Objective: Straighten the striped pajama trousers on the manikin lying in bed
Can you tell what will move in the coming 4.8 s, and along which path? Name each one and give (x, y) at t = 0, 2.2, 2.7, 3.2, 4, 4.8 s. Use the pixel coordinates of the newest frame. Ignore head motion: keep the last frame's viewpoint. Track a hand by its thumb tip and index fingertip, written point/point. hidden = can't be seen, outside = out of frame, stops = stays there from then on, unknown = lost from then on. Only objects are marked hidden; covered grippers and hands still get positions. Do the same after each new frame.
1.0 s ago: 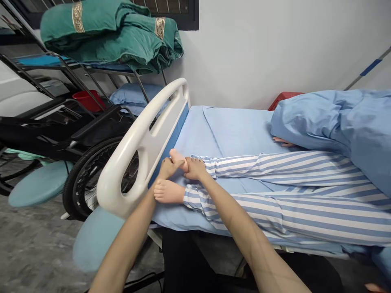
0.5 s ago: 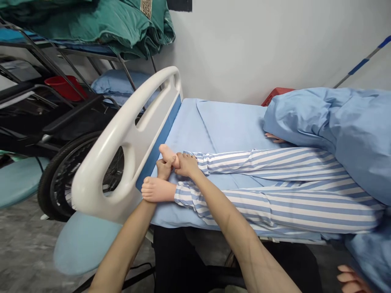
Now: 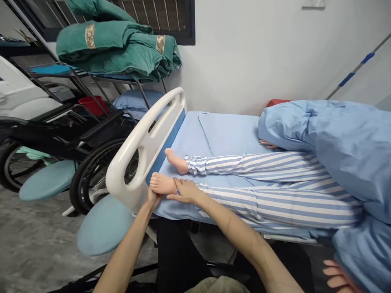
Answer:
blue and white striped pajama trousers: (278, 195) (278, 195) (278, 195) (276, 195) (273, 194) (267, 193)
right hand: (169, 196)/(175, 179) (173, 198)/(178, 183) (159, 202)/(163, 179) (214, 182)/(214, 182) (201, 156)/(202, 162) (203, 152)/(203, 160)

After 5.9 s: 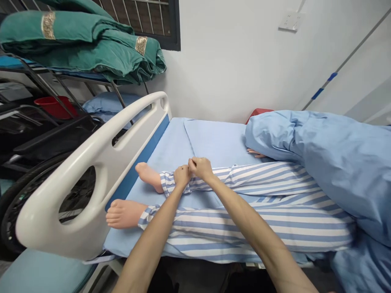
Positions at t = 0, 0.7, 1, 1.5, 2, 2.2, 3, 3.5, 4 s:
left hand: (189, 167)/(188, 170) (190, 167)/(189, 172) (201, 151)/(198, 158) (203, 161)/(205, 168) (209, 156)/(211, 164) (213, 151)/(216, 160) (218, 159)/(219, 165) (221, 160)/(220, 165) (228, 155)/(230, 165)
right hand: (191, 159)/(192, 167) (204, 161)/(208, 167) (205, 159)/(210, 167) (206, 157)/(207, 166) (214, 159)/(217, 168) (217, 158)/(217, 166) (224, 156)/(224, 166) (224, 155)/(225, 164) (234, 155)/(235, 165)

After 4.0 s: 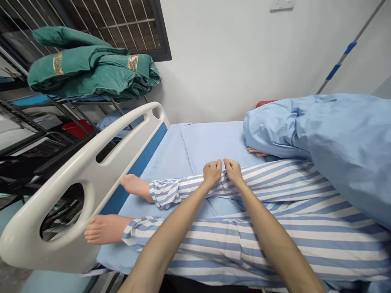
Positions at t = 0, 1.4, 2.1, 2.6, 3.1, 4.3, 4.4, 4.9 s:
blue and white striped pajama trousers: (275, 216) (266, 219) (261, 214) (262, 215) (260, 216) (265, 215) (268, 218) (261, 215)
left hand: (218, 159)/(222, 169) (236, 161)/(238, 165) (244, 150)/(251, 157) (250, 157)/(251, 161) (257, 149)/(260, 156) (271, 153)/(271, 159) (270, 154)/(270, 159) (271, 157)/(272, 166)
right hand: (223, 159)/(226, 169) (239, 154)/(239, 163) (255, 151)/(256, 161) (252, 155)/(251, 159) (265, 148)/(264, 158) (277, 145)/(276, 154) (274, 147)/(273, 154) (279, 151)/(278, 158)

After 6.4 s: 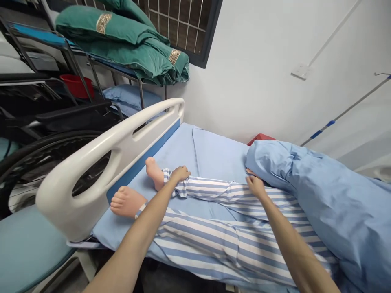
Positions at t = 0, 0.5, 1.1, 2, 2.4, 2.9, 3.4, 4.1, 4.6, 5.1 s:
blue and white striped pajama trousers: (247, 228) (243, 225) (252, 229) (251, 233) (247, 227) (249, 226) (257, 227) (235, 229) (237, 226) (236, 226)
left hand: (188, 173)/(187, 177) (186, 162)/(184, 169) (196, 169)/(198, 176) (211, 170)/(212, 177) (214, 170)/(215, 178) (221, 170)/(222, 178) (224, 172)/(224, 181) (234, 173)/(231, 179) (242, 173)/(239, 179) (245, 177)/(243, 180)
right hand: (247, 177)/(248, 183) (191, 166)/(193, 176) (201, 162)/(202, 171) (215, 165)/(213, 174) (217, 169)/(214, 177) (226, 168)/(221, 174) (235, 170)/(232, 179) (238, 170)/(234, 176) (248, 172)/(243, 179) (250, 173)/(247, 178)

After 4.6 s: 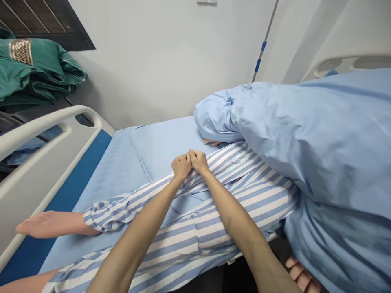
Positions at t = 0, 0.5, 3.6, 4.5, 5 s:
blue and white striped pajama trousers: (202, 212) (202, 211) (212, 200) (222, 205) (199, 214)
left hand: (187, 154)/(190, 161) (194, 155)/(196, 158) (222, 140)/(224, 145) (118, 190)/(124, 195) unknown
right hand: (191, 149)/(190, 159) (193, 149)/(194, 155) (224, 134)/(221, 141) (211, 145)/(213, 147) (94, 189)/(103, 199)

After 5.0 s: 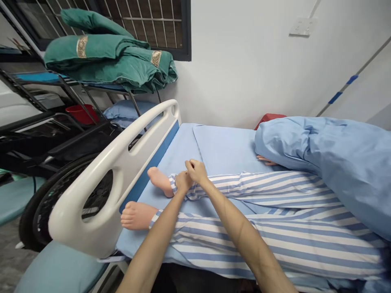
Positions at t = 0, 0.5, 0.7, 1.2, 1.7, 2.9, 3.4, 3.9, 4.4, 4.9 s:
blue and white striped pajama trousers: (272, 220) (269, 222) (270, 222) (268, 218) (269, 223) (272, 221) (274, 221) (269, 218) (264, 219) (264, 216)
right hand: (187, 163)/(190, 172) (193, 169)/(194, 177) (194, 168)/(195, 176) (196, 167)/(195, 176) (199, 170)/(199, 178) (216, 163)/(218, 172) (214, 166)/(215, 170) (224, 161)/(221, 169) (224, 163)/(224, 169) (233, 160)/(231, 170)

